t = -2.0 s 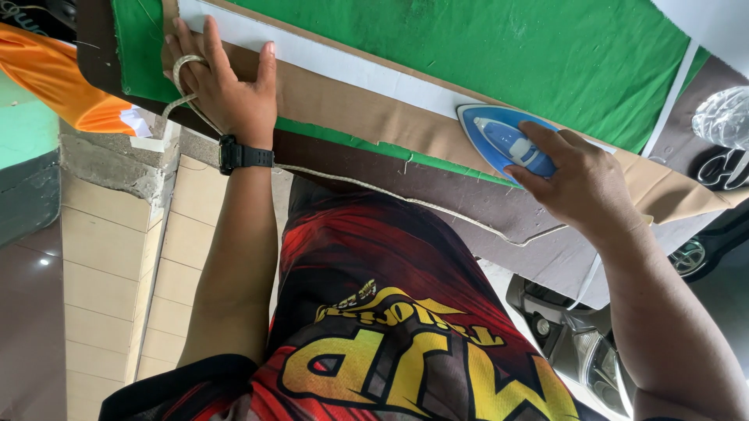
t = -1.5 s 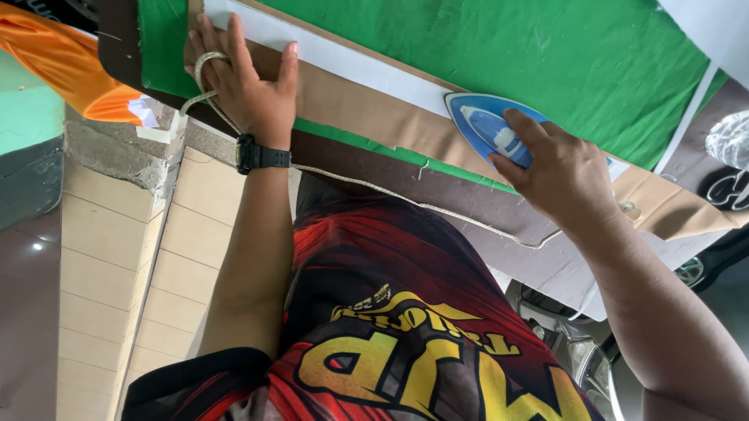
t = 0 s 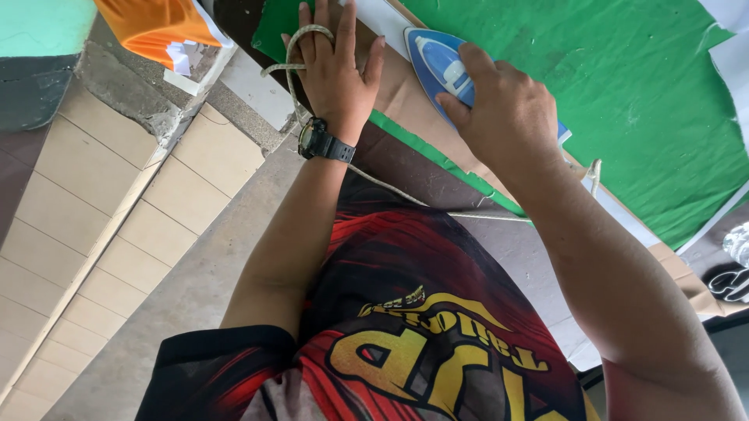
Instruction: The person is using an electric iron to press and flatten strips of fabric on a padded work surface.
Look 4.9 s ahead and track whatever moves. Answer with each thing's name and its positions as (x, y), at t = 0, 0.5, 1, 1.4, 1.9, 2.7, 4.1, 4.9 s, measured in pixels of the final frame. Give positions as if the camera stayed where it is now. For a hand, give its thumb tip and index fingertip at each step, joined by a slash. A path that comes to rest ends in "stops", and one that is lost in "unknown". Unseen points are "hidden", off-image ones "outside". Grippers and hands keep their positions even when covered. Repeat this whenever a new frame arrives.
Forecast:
blue and white electric iron: (474, 94) (434, 57) (406, 32) (394, 18) (442, 62) (522, 133) (537, 162) (537, 162)
left hand: (382, 38)/(352, 2) (355, 28)/outside (320, 42)/(304, 6) (311, 43)/(297, 10) (344, 41)/outside (409, 46)/outside (401, 36)/outside (398, 38)/outside
right hand: (442, 99)/(466, 52) (396, 61)/(419, 9) (363, 33)/outside (352, 20)/outside (404, 60)/(427, 10) (491, 140)/(521, 98) (671, 251)/(682, 242) (687, 238)/(707, 225)

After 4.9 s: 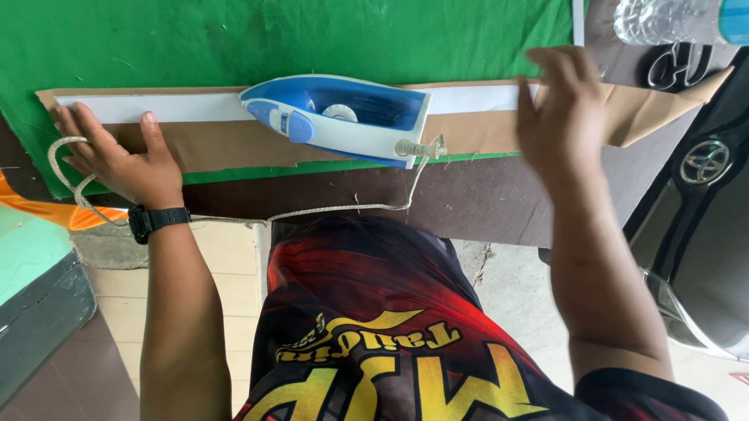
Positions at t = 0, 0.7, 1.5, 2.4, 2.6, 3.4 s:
blue and white electric iron: (342, 118) (406, 116) (570, 179) (582, 158) (569, 143) (543, 120)
left hand: (143, 111)/(72, 102) (140, 113)/(70, 106) (234, 183)/(244, 160) (431, 141)/(432, 102) (430, 141)/(431, 105) (400, 140)/(389, 101)
right hand: (521, 81)/(522, 55) (366, 147)/(352, 101) (572, 189)/(594, 152) (587, 165)/(605, 123) (570, 164)/(580, 118) (522, 143)/(523, 105)

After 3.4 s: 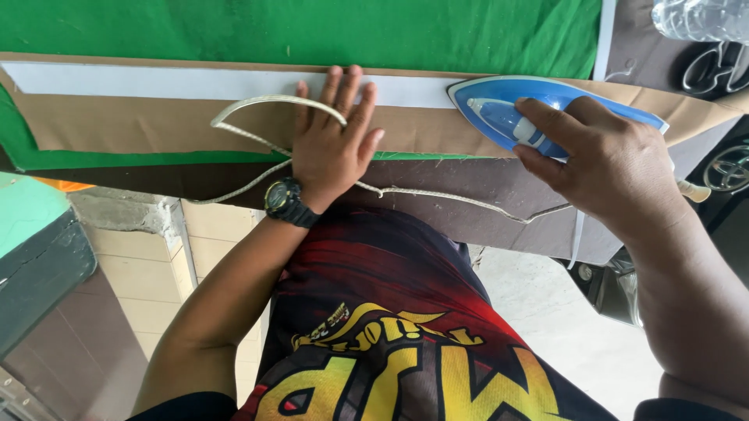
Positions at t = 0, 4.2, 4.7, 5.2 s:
blue and white electric iron: (550, 119) (485, 127) (488, 124) (559, 130)
right hand: (520, 148)/(526, 104) (427, 153)/(436, 107) (436, 156)/(438, 111) (519, 158)/(529, 108)

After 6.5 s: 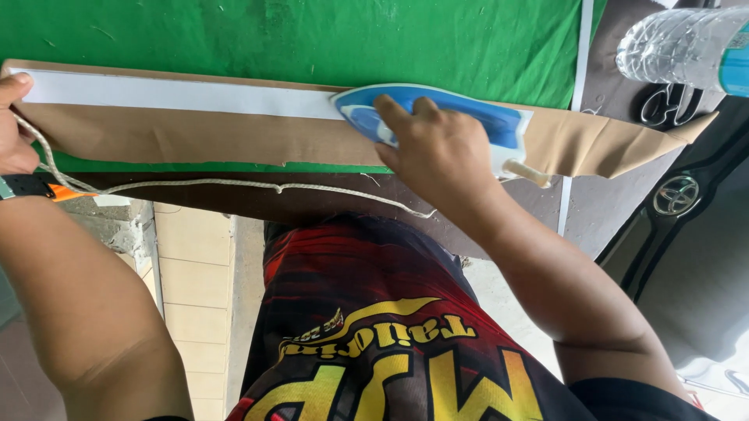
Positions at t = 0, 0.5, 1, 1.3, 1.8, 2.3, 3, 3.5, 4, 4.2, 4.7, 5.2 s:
blue and white electric iron: (433, 126) (473, 125) (523, 222) (525, 225) (519, 224) (519, 224) (519, 224) (533, 233) (477, 127) (445, 118) (344, 101) (243, 93)
tan fabric strip with white interfacing: (304, 124) (304, 124) (304, 124) (304, 124) (377, 128) (380, 118) (245, 136) stops
left hand: (21, 75)/(19, 98) (26, 75)/(16, 78) (309, 162)/(313, 156) (366, 161)/(363, 158) (365, 150)/(359, 150) (344, 114)/(337, 113) (340, 141)/(318, 138) (141, 99)/(122, 84) (154, 83)/(96, 57) (122, 79)/(53, 63) (50, 70)/outside (31, 109)/outside
right hand: (377, 149)/(388, 103) (422, 150)/(432, 102) (502, 237)/(514, 196) (499, 247)/(513, 209) (437, 165)/(457, 160) (456, 104)/(469, 112) (484, 185)/(501, 167) (521, 252)/(532, 201) (454, 143)/(466, 96) (418, 137)/(431, 87) (305, 128)/(313, 75) (203, 120)/(205, 63)

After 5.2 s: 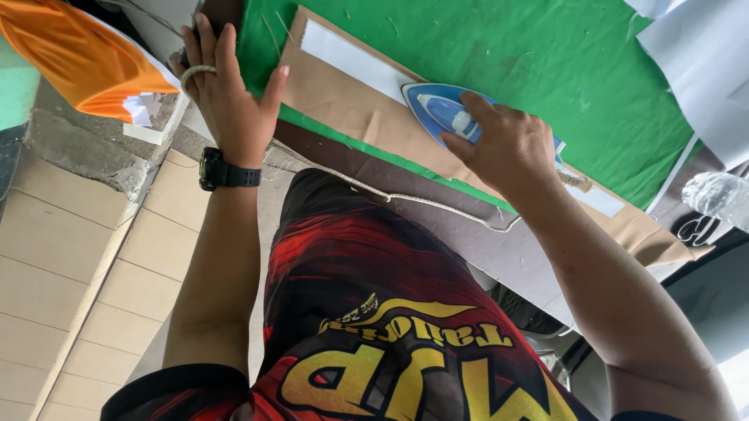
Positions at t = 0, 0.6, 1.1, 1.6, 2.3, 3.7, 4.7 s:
blue and white electric iron: (474, 126) (442, 112) (449, 113) (413, 97) (351, 62) (348, 69) (392, 100)
left hand: (286, 63)/(233, 26) (258, 63)/(239, 51) (255, 65)/(237, 51) stops
right hand: (447, 136)/(468, 97) (420, 125)/(441, 78) (453, 136)/(474, 107) (404, 115)/(424, 80) (347, 77)/(372, 42) (330, 85)/(349, 29) (369, 107)/(391, 78)

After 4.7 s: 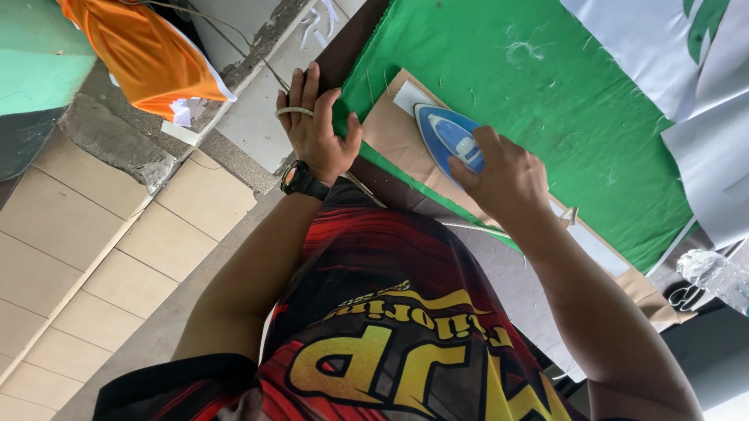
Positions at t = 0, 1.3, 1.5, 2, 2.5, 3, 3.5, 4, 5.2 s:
blue and white electric iron: (466, 154) (421, 113) (437, 127) (443, 132) (423, 110) (431, 138) (411, 131) (468, 173) (530, 203)
left hand: (350, 111)/(340, 95) (350, 113)/(340, 95) (349, 113)/(339, 95) (350, 113)/(339, 95) (366, 114)/(340, 93) (364, 114)/(339, 91) (362, 113)/(338, 89) (397, 183)/(379, 149) (452, 134)/(422, 99)
right hand: (452, 160)/(473, 138) (396, 115)/(420, 90) (414, 130)/(436, 103) (421, 135)/(443, 104) (397, 107)/(423, 86) (430, 124)/(456, 79) (410, 93)/(432, 51) (467, 153)/(483, 111) (512, 198)/(528, 161)

